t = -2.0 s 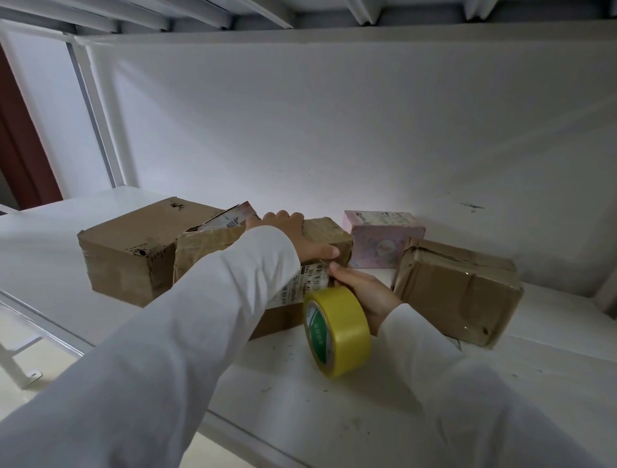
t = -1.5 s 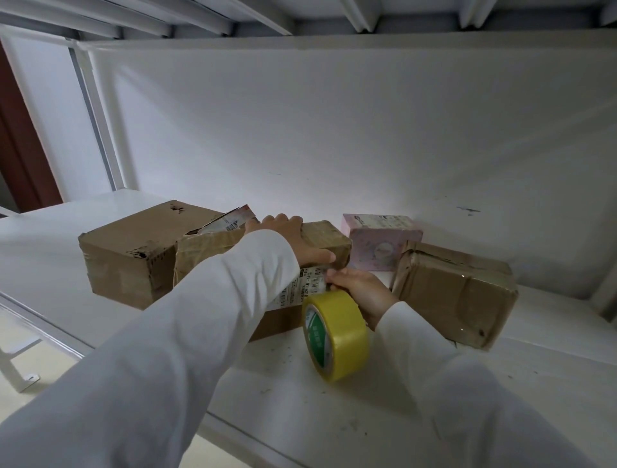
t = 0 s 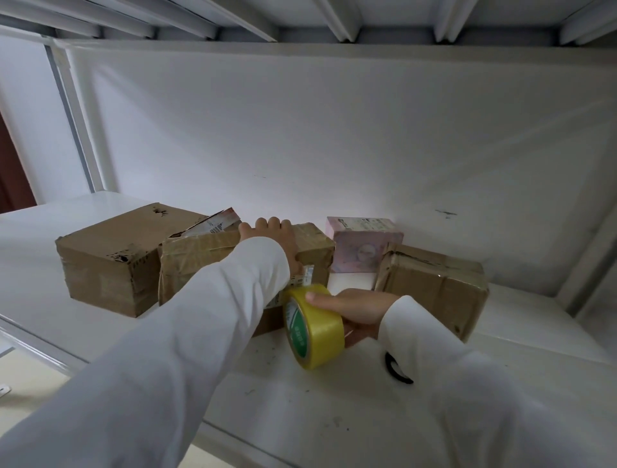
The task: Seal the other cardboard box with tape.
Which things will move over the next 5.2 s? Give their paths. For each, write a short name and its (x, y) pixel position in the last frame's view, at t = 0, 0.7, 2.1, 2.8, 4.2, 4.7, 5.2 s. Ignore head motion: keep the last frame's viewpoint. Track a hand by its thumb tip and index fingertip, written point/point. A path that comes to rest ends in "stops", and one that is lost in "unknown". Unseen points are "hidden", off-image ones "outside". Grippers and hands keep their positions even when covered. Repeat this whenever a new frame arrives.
yellow tape roll: (313, 326) (391, 321) (413, 301) (391, 309) (404, 314) stops
flat printed cardboard box: (247, 275) (270, 287) (275, 295) (275, 295) (300, 303) (311, 301) (314, 304)
left hand: (300, 259)/(283, 224) (341, 291)/(329, 245) (389, 297)/(387, 304) (378, 283)/(377, 285) (247, 280)/(236, 288) (275, 289)/(236, 267) (282, 325)/(222, 276)
right hand: (305, 295)/(314, 314) (381, 326)/(375, 317) (380, 308)/(397, 289) (386, 299)/(399, 279) (411, 287)/(412, 291) (412, 288)/(413, 290) (415, 292)/(416, 292)

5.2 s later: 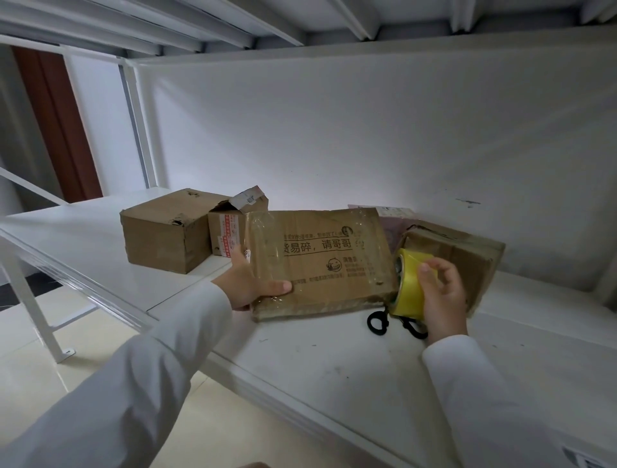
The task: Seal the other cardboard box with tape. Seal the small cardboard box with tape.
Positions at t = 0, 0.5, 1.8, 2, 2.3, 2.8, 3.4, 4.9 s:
yellow tape roll: (411, 285) (411, 284) (410, 281) (410, 281) (408, 281) (410, 281) (410, 281) (428, 289)
flat printed cardboard box: (321, 262) (271, 202) (340, 221) stops
small cardboard box with red-and-white tape: (234, 222) (234, 222) (234, 222) (234, 222) (247, 222) (241, 221) (242, 222) (337, 323)
left hand: (294, 285)/(246, 245) (265, 223)/(207, 214) (313, 263)/(317, 258) (300, 258)/(294, 239) (253, 229)/(237, 203) (243, 222)/(229, 209) (246, 228)/(235, 217) (292, 285)/(283, 300)
right hand: (420, 262)/(421, 261) (422, 262)/(425, 262) (422, 257)/(420, 258) (424, 256)/(423, 256) (424, 256)/(420, 257) (423, 257)/(421, 258) (424, 256)/(421, 257) (452, 257)/(451, 253)

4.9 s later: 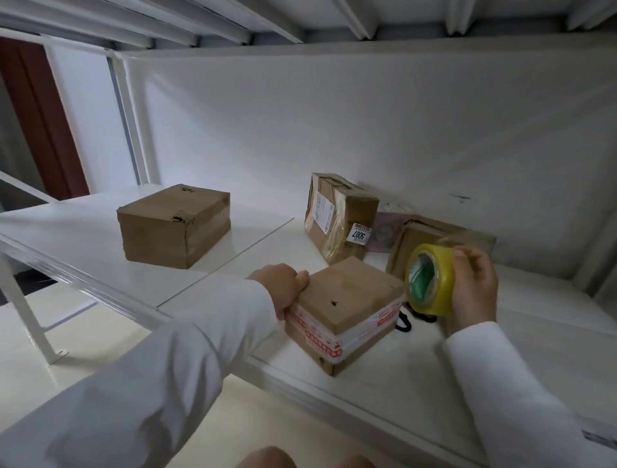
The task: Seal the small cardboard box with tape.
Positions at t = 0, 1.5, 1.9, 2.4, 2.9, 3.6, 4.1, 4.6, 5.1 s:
yellow tape roll: (431, 280) (403, 320) (432, 338) (412, 362) (406, 367) (404, 364) (403, 365) (403, 363) (382, 345)
small cardboard box with red-and-white tape: (345, 314) (311, 320) (311, 320) (317, 313) (325, 316) (327, 315) (322, 313) (321, 312) (315, 305)
left hand: (301, 279)/(292, 294) (352, 254)/(348, 276) (322, 237)/(320, 258) (319, 275)/(304, 283) (305, 282)/(298, 230) (335, 274)/(328, 254) (309, 260)/(292, 284) (311, 261)/(294, 294) (294, 256)/(285, 286)
right hand: (452, 249)/(452, 245) (361, 274)/(358, 276) (366, 255)/(385, 298) (342, 285)/(368, 305) (337, 294)/(361, 303) (329, 299)/(356, 304) (332, 294)/(359, 301) (330, 292)/(357, 300) (377, 319)/(375, 320)

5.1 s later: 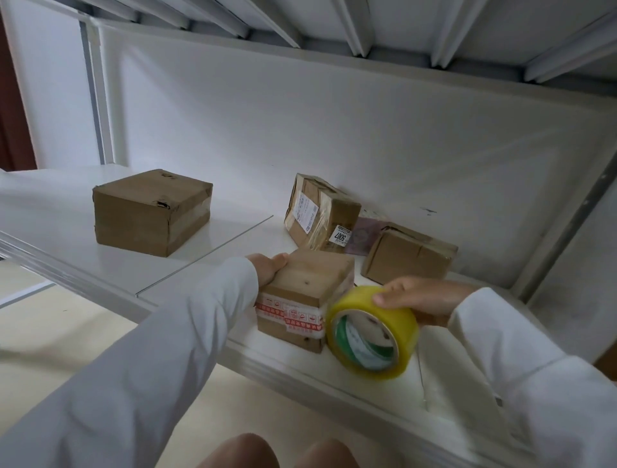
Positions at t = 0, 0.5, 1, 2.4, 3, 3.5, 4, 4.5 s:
yellow tape roll: (371, 332) (315, 243) (292, 233) (327, 304) (322, 326) (323, 326) (291, 251) (272, 236)
small cardboard box with red-and-white tape: (305, 297) (284, 292) (287, 285) (290, 275) (299, 277) (298, 278) (275, 285) (271, 274)
left hand: (283, 251)/(270, 280) (237, 257)/(249, 277) (303, 286)/(250, 230) (295, 301)/(283, 245) (293, 258)/(289, 242) (309, 278)/(291, 240) (263, 220)/(265, 239) (281, 303)/(248, 243)
right hand: (374, 307)/(361, 312) (284, 197)/(293, 217) (299, 188)/(289, 220) (306, 251)/(307, 260) (307, 270)/(312, 291) (307, 274)/(309, 296) (284, 213)/(283, 231) (260, 192)/(266, 221)

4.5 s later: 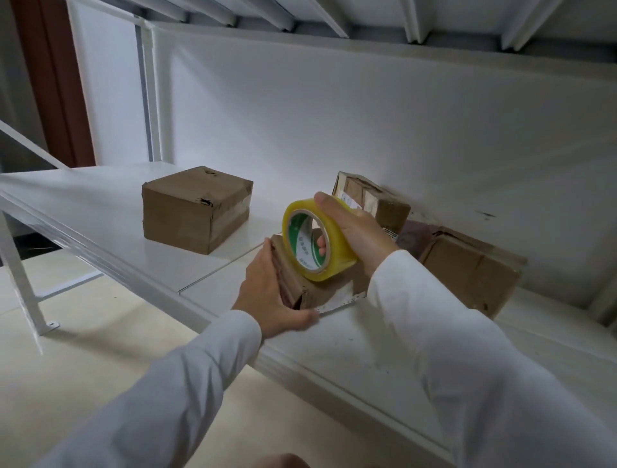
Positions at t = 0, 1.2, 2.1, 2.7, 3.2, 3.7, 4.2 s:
yellow tape roll: (318, 239) (313, 233) (309, 229) (345, 303) (344, 314) (352, 220) (339, 215)
small cardboard box with red-and-white tape: (318, 282) (316, 282) (313, 284) (312, 263) (322, 263) (345, 271) (342, 268)
left hand: (325, 312)/(291, 245) (326, 319)/(287, 235) (315, 303)/(284, 267) (314, 306)/(288, 268) (315, 311)/(282, 228) (347, 265)/(310, 239) (337, 280)/(310, 232)
right hand: (308, 191)/(311, 223) (308, 186)/(313, 215) (304, 188)/(304, 219) (322, 246)/(339, 269) (332, 264)/(342, 285) (338, 182)/(337, 201) (317, 169)/(322, 200)

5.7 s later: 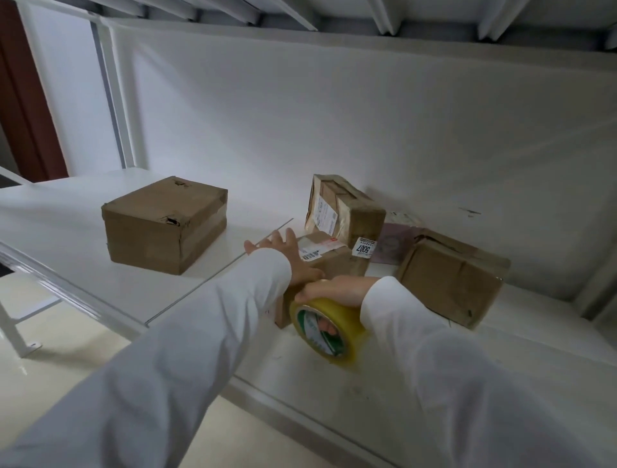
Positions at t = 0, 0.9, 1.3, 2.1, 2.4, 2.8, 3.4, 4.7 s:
yellow tape roll: (329, 328) (333, 282) (323, 277) (378, 372) (360, 355) (357, 342) (373, 321) (394, 318)
small cardboard box with red-and-white tape: (313, 268) (291, 307) (293, 310) (323, 297) (318, 294) (310, 295) (297, 299) (307, 299)
left hand: (325, 270)/(290, 225) (305, 265)/(288, 281) (291, 258)/(289, 276) (224, 279)/(222, 281) (332, 258)/(306, 248) (321, 270)/(305, 248) (328, 275)/(334, 253) (340, 294)/(357, 305)
right hand: (296, 292)/(311, 293) (322, 252)/(318, 263) (304, 237)/(306, 256) (339, 338)/(355, 331) (327, 325)/(341, 313) (316, 318)/(334, 304) (363, 284)/(367, 295) (428, 297)/(430, 310)

